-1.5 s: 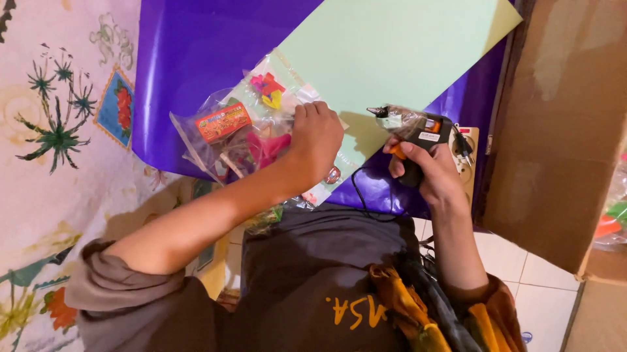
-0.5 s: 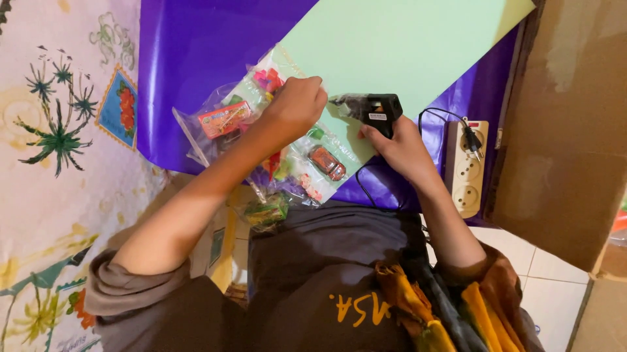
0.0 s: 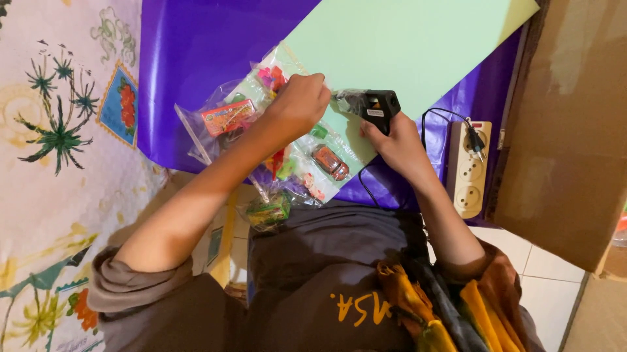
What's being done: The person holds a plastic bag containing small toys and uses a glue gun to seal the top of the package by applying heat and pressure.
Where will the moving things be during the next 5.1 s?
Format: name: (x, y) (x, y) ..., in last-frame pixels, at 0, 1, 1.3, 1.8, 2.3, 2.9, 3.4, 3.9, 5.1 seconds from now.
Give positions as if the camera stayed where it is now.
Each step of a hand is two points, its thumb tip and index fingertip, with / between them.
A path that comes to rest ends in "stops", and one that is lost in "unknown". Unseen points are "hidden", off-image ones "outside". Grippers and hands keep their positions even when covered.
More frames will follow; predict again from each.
black hot glue gun: (373, 105) (372, 106) (371, 106) (371, 107) (375, 104) (451, 114) (416, 104) (366, 90) (364, 91)
left hand: (323, 93)/(315, 100) (323, 98)/(316, 104) (324, 98)/(319, 103) (323, 100)/(319, 103) (327, 106)/(325, 113) (332, 120)/(327, 123) (331, 99)/(323, 107) (330, 92)/(323, 102) (333, 96)/(328, 103)
right hand: (365, 126)/(369, 124) (365, 123)/(370, 111) (366, 125)/(371, 114) (371, 127)/(374, 118) (367, 128)/(384, 126) (437, 138)/(425, 135) (398, 123)/(407, 143) (366, 108)/(384, 111) (369, 109)/(384, 106)

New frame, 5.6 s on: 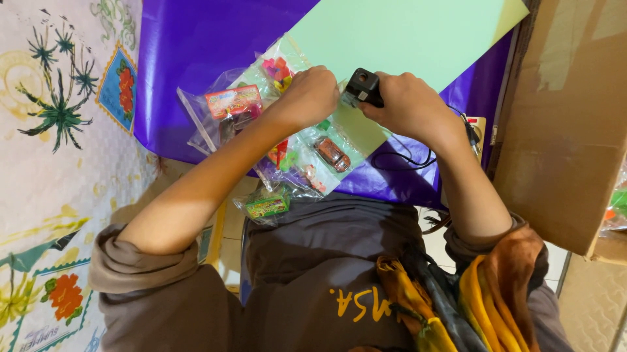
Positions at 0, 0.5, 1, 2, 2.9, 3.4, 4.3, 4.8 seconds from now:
black hot glue gun: (362, 89) (361, 90) (360, 90) (358, 95) (359, 111) stops
left hand: (331, 94)/(325, 99) (332, 95)/(326, 101) (330, 96)/(325, 101) (329, 97)/(327, 103) (331, 108)/(329, 112) (331, 111)/(332, 114) stops
right hand: (367, 107)/(382, 104) (366, 109)/(382, 104) (364, 110)/(380, 105) (363, 114)/(379, 105) (365, 131)/(379, 120) stops

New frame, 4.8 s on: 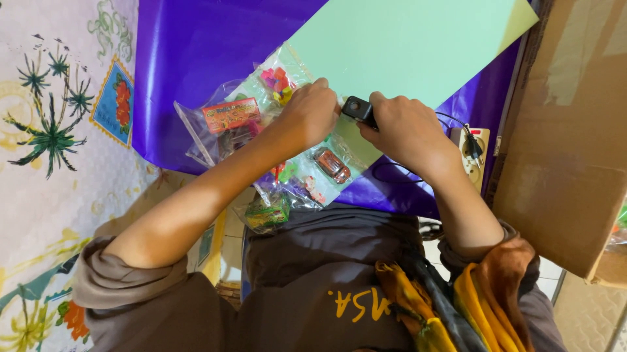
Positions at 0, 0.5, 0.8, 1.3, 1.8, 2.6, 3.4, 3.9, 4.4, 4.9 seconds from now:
black hot glue gun: (359, 110) (359, 110) (359, 109) (372, 103) (412, 114) (392, 110) (373, 101) (380, 99) (361, 105) (363, 103)
left hand: (331, 114)/(334, 114) (333, 113)/(336, 112) (332, 112)/(336, 113) (333, 102)/(330, 106) (333, 97)/(327, 105) (336, 98)/(331, 104) (339, 102)/(332, 105) (339, 102)/(333, 107) (337, 108)/(336, 112) (336, 107)/(336, 110)
right hand: (364, 130)/(382, 124) (365, 129)/(383, 123) (365, 129)/(383, 123) (371, 120)/(391, 122) (399, 125)/(404, 143) (379, 125)/(403, 132) (366, 118)/(390, 125) (374, 116)/(398, 123) (364, 124)/(387, 123) (365, 122)/(389, 125)

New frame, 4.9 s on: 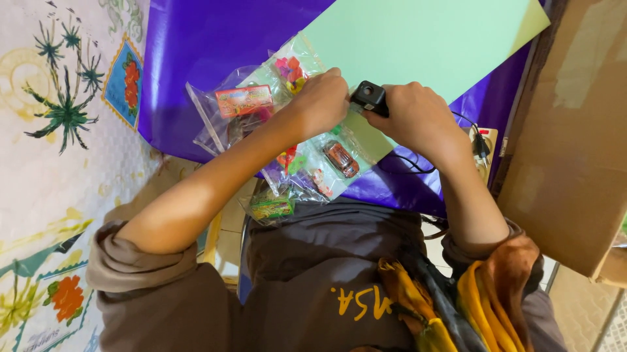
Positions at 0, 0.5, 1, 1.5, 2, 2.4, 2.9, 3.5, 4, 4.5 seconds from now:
black hot glue gun: (369, 98) (369, 98) (373, 96) (400, 91) stops
left hand: (342, 101)/(341, 105) (343, 100)/(340, 103) (344, 97)/(338, 101) (341, 86)/(325, 107) (343, 83)/(327, 104) stops
right hand: (370, 117)/(394, 122) (371, 117)/(394, 121) (376, 114)/(398, 120) (384, 104)/(393, 132) (381, 101)/(396, 129) (384, 102)/(401, 128) (383, 103)/(405, 131) stops

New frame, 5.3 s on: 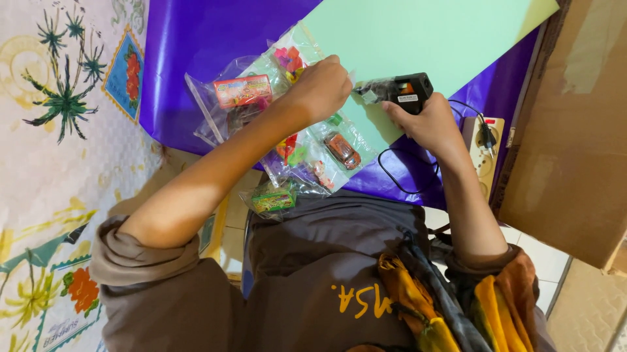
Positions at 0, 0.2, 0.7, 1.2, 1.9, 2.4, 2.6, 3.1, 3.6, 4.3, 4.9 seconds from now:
black hot glue gun: (402, 92) (403, 92) (403, 93) (406, 99) (433, 108) (470, 137) (469, 141) (458, 135) (426, 119) (406, 109) (404, 110)
clear plastic bag with pink toy trumpet: (282, 125) (283, 125) (283, 126) (282, 126) (283, 120) (289, 133) (283, 138) (278, 134) (280, 124) stops
left hand: (353, 73)/(332, 99) (354, 74)/(334, 97) (354, 76)/(334, 99) (350, 79)/(329, 104) (345, 106)/(343, 109) (348, 121)/(344, 112) (344, 114)/(343, 104) (340, 107)/(341, 108) (341, 104)/(339, 106) (344, 101)/(342, 100) (345, 101)/(344, 101)
right hand: (385, 104)/(407, 127) (385, 101)/(408, 125) (384, 105)/(413, 129) (388, 111)/(423, 131) (413, 116)/(426, 147) (457, 151)/(440, 158) (459, 156)/(441, 165) (443, 147)/(430, 156) (405, 130)/(413, 153) (393, 121)/(402, 144) (398, 121)/(406, 136)

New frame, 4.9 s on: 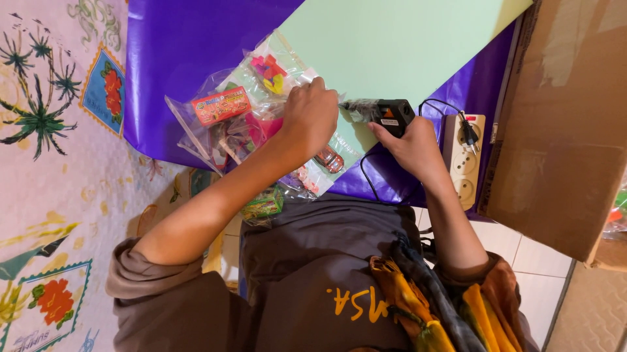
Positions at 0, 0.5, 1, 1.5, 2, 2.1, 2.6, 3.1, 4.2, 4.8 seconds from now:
black hot glue gun: (386, 114) (387, 116) (388, 119) (389, 121) (428, 118) (439, 121) (444, 137) (449, 141) (411, 138) (431, 149)
clear plastic bag with pink toy trumpet: (269, 133) (270, 134) (270, 135) (269, 135) (271, 137) (270, 139) (273, 150) (277, 150) (284, 144) (284, 144)
left hand: (328, 109)/(327, 109) (327, 110)/(327, 109) (327, 111)/(329, 108) (325, 121)/(327, 118) (326, 119)/(333, 114) (333, 115)/(333, 114) (333, 125)/(333, 118) (334, 128)/(335, 126) (417, 161)/(405, 150) (434, 185)/(428, 148)
right hand: (380, 126)/(390, 140) (385, 128)/(394, 141) (384, 130)/(401, 151) (385, 133)/(400, 152) (402, 127)/(408, 147) (416, 128)/(415, 140) (433, 151)/(419, 161) (460, 148)/(440, 162) (420, 136)/(381, 141) (437, 150)/(418, 162)

